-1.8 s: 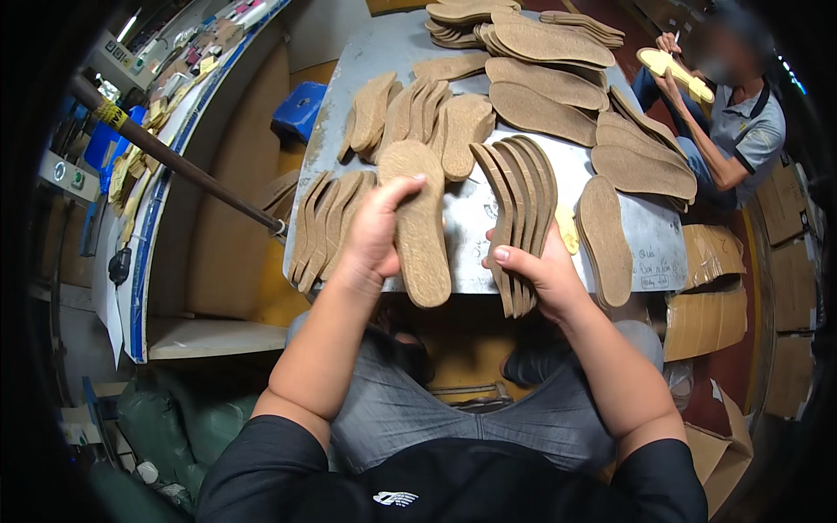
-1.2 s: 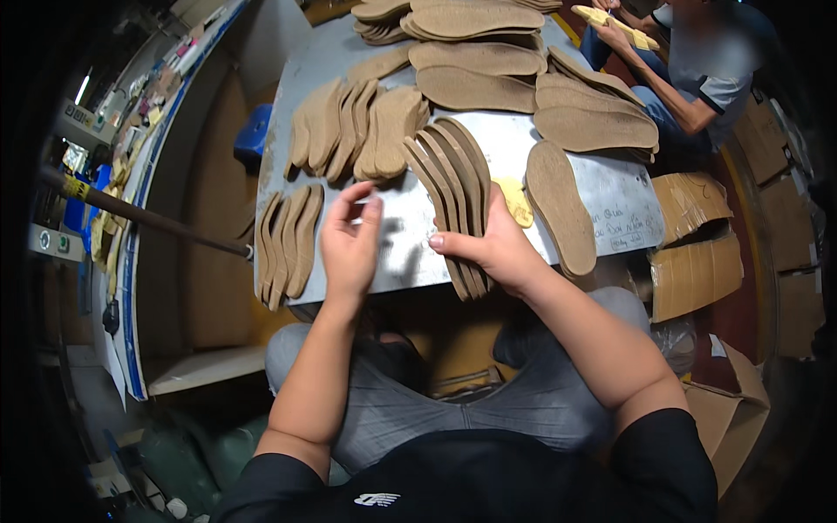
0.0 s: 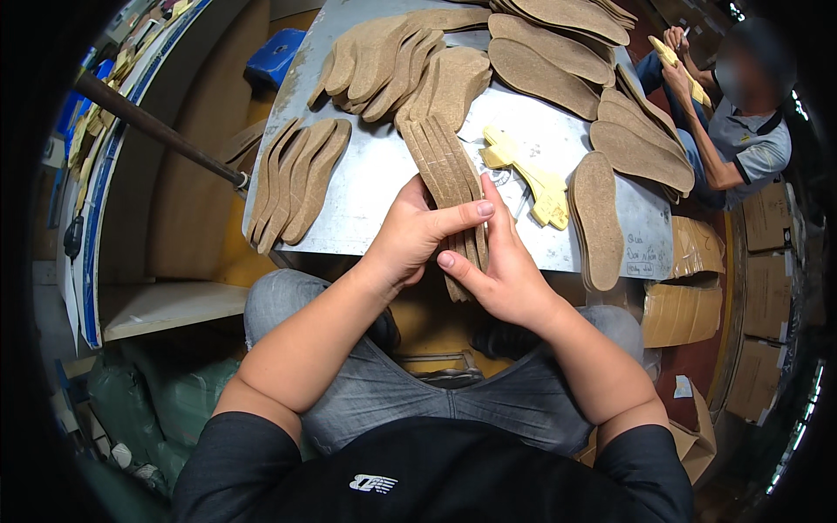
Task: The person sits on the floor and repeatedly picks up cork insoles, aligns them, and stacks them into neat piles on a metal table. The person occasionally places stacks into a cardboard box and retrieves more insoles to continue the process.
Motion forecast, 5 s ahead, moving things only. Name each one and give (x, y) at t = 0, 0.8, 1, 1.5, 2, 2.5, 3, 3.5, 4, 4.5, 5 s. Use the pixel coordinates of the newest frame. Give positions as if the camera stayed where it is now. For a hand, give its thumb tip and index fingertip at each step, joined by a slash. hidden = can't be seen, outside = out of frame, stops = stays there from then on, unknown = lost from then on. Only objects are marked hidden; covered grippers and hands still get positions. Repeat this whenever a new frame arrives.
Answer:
stack of cork insoles: (449, 196) (454, 201) (452, 200) (454, 198) (457, 199) (459, 201) (444, 202) (459, 198) (433, 183) (375, 154) (329, 154)
left hand: (483, 203)/(475, 177) (486, 205)/(478, 179) (483, 200)/(478, 178) (484, 199)/(479, 175) (490, 209)/(475, 172) (495, 214)/(476, 172) (480, 205)/(471, 172) (458, 216)/(471, 172) (435, 164)/(454, 149) (362, 136)/(396, 126) (327, 148)/(353, 135)
right hand: (440, 261)/(492, 176) (458, 240)/(488, 176) (459, 237)/(485, 171) (460, 240)/(483, 173) (458, 244)/(486, 173) (454, 247)/(487, 175) (468, 224)/(487, 182) (477, 224)/(458, 197) (473, 185)/(455, 176) outside outside

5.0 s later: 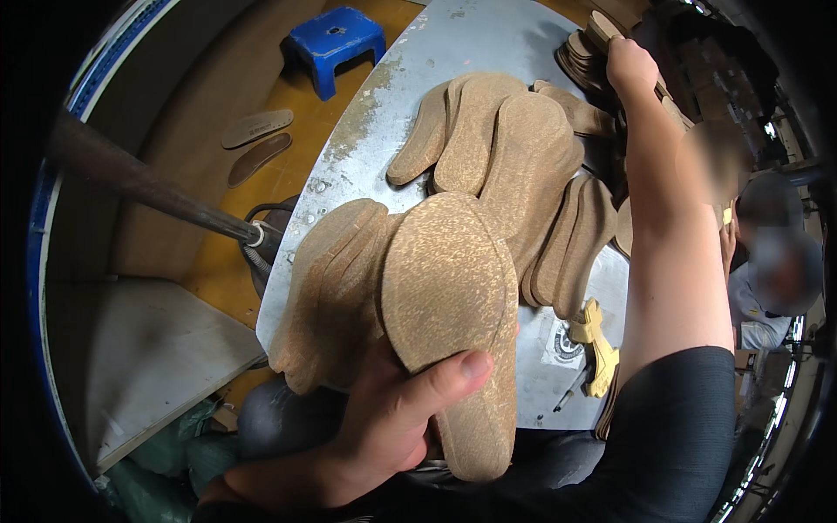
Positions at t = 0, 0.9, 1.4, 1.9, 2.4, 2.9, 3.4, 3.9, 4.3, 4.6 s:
stack of cork insoles: (454, 333) (543, 365) (543, 372) (557, 384) (550, 391) (554, 397) (551, 397) (545, 396) (548, 397) (530, 374)
stack of cork insoles: (625, 59) (610, 454) (625, 445) (621, 432) (594, 434) (596, 434) (590, 433) hidden hidden hidden
left hand: (479, 362)/(474, 290) (566, 379)/(567, 345) (560, 381)/(557, 348) (582, 390)/(574, 354) (588, 410)/(574, 364) (572, 406)/(578, 362) (579, 412)/(574, 360) (574, 414)/(557, 356) (563, 406)/(549, 348) (545, 369)/(542, 342)
right hand: (622, 50)/(621, 45) (597, 385)/(628, 348) (636, 365)/(613, 358) (638, 356)/(619, 351) (617, 364)/(590, 345) (617, 361)/(593, 351) (614, 362)/(586, 349) (597, 369)/(573, 343) (602, 413)/(593, 335) (601, 393)/(592, 326)

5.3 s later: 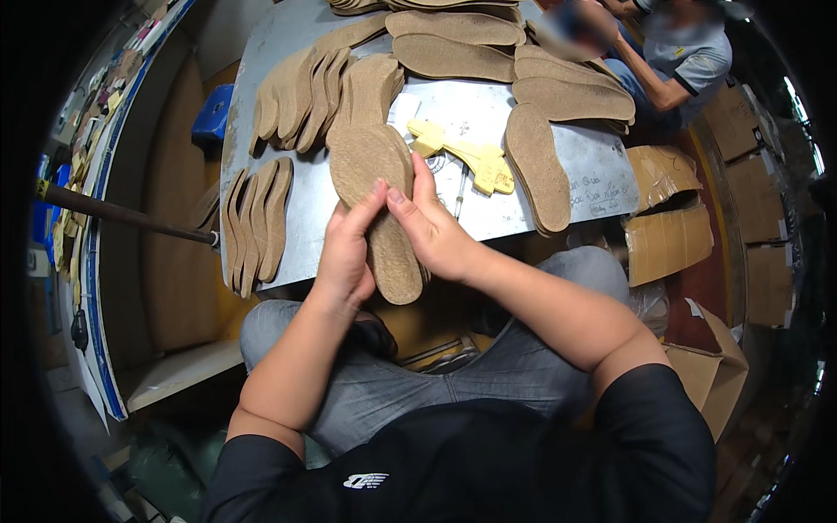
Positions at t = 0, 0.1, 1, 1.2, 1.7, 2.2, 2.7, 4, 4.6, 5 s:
stack of cork insoles: (381, 209) (371, 209) (353, 198) (362, 204) (364, 205) (365, 200) (311, 189) (312, 202) (309, 205) (306, 207)
stack of cork insoles: (538, 167) (538, 167) (541, 177) (549, 177) (561, 186) (551, 175) (421, 223) (398, 210) stops
left hand: (369, 181)/(388, 174) (354, 174)/(379, 169) (331, 159)/(355, 150) (345, 165)/(370, 158) (351, 165)/(374, 158) (363, 169)/(373, 154) (295, 160)/(311, 147) (275, 164)/(304, 153) (279, 164)/(307, 151) (277, 170)/(308, 158)
right hand: (390, 194)/(417, 155) (385, 187)/(401, 151) (526, 172)/(532, 115) (535, 176)/(549, 117) (544, 186)/(560, 130) (534, 165)/(557, 125) (408, 222)/(417, 170) (529, 109)/(525, 104) (512, 112)/(517, 88) (513, 101)/(519, 87)

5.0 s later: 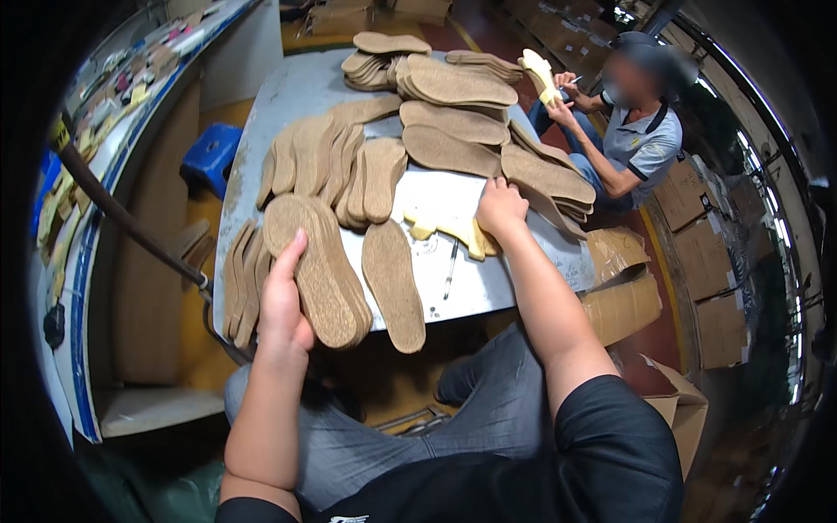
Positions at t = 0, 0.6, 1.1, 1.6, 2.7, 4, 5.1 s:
stack of cork insoles: (318, 271) (326, 270) (319, 264) (330, 268) (335, 277) (345, 278) (376, 283)
yellow rubber band: hidden hidden hidden hidden hidden (507, 242) (386, 242)
left hand: (299, 230)/(322, 225) (305, 229)/(330, 228) (293, 227)/(316, 223) (311, 224)/(333, 220) (324, 233)/(344, 229) (340, 240)/(355, 232) (386, 250)/(384, 246)
right hand: (490, 194)/(495, 181) (492, 198)/(494, 196) (502, 205)/(500, 203) (526, 228)/(522, 218) (517, 239)/(515, 235) (508, 243)/(506, 235) (398, 244)/(390, 226)

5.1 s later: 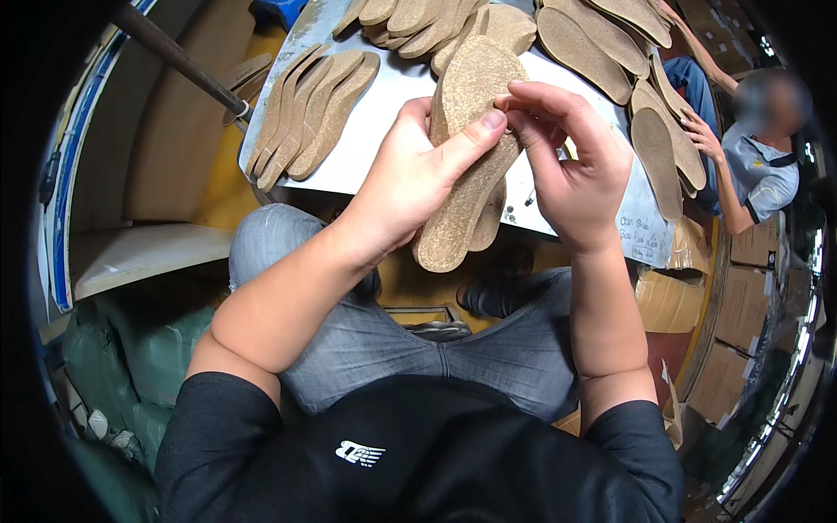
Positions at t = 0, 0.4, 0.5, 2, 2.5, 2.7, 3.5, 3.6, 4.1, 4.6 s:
stack of cork insoles: (471, 150) (472, 155) (474, 151) (465, 144) (469, 145) (474, 148) (481, 144) (488, 135) (505, 191) (401, 100)
yellow rubber band: (504, 105) (492, 107) (490, 103) (498, 137) (502, 154) (499, 148) (437, 239) (453, 226) (520, 171) (433, 138)
left hand: (505, 113)/(493, 110) (509, 123)/(497, 116) (509, 124)/(498, 118) (481, 121)/(459, 102) (484, 121)/(459, 97) (491, 129)/(462, 96) (507, 164)/(446, 107) (505, 176)/(449, 104) (480, 245)/(517, 164) (338, 28)/(411, 32)
right hand: (517, 114)/(519, 87) (510, 109)/(519, 96) (509, 110)/(517, 97) (522, 154)/(528, 146) (530, 218)/(534, 208) (489, 218)/(498, 135) (417, 361)/(420, 350) (449, 326)/(451, 315) (561, 124)/(555, 126) (532, 136)/(505, 111)

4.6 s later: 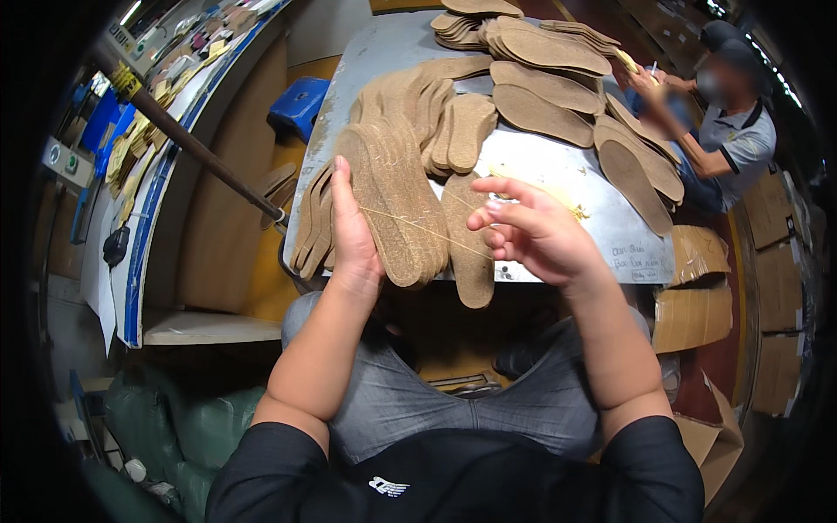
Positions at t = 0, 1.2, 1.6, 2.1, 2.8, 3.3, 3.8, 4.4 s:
stack of cork insoles: (395, 203) (490, 195) (501, 213) (543, 255) (747, 473) hidden hidden hidden
yellow rubber band: (421, 228) (490, 193) (503, 205) (541, 257) (748, 468) hidden hidden hidden
left hand: (339, 157)/(393, 147) (427, 204)/(451, 187) (452, 210)/(466, 203) (467, 241)/(473, 227) (443, 211)/(439, 210) (393, 164)/(389, 166) (404, 181)/(399, 180) (421, 166)/(418, 171)
right hand: (491, 208)/(471, 194) (523, 220)/(477, 186) (543, 223)/(487, 203) (581, 269)/(534, 248) (742, 488)/(760, 457) (664, 469)/(660, 461) (655, 449)/(655, 449) (671, 455)/(674, 457)

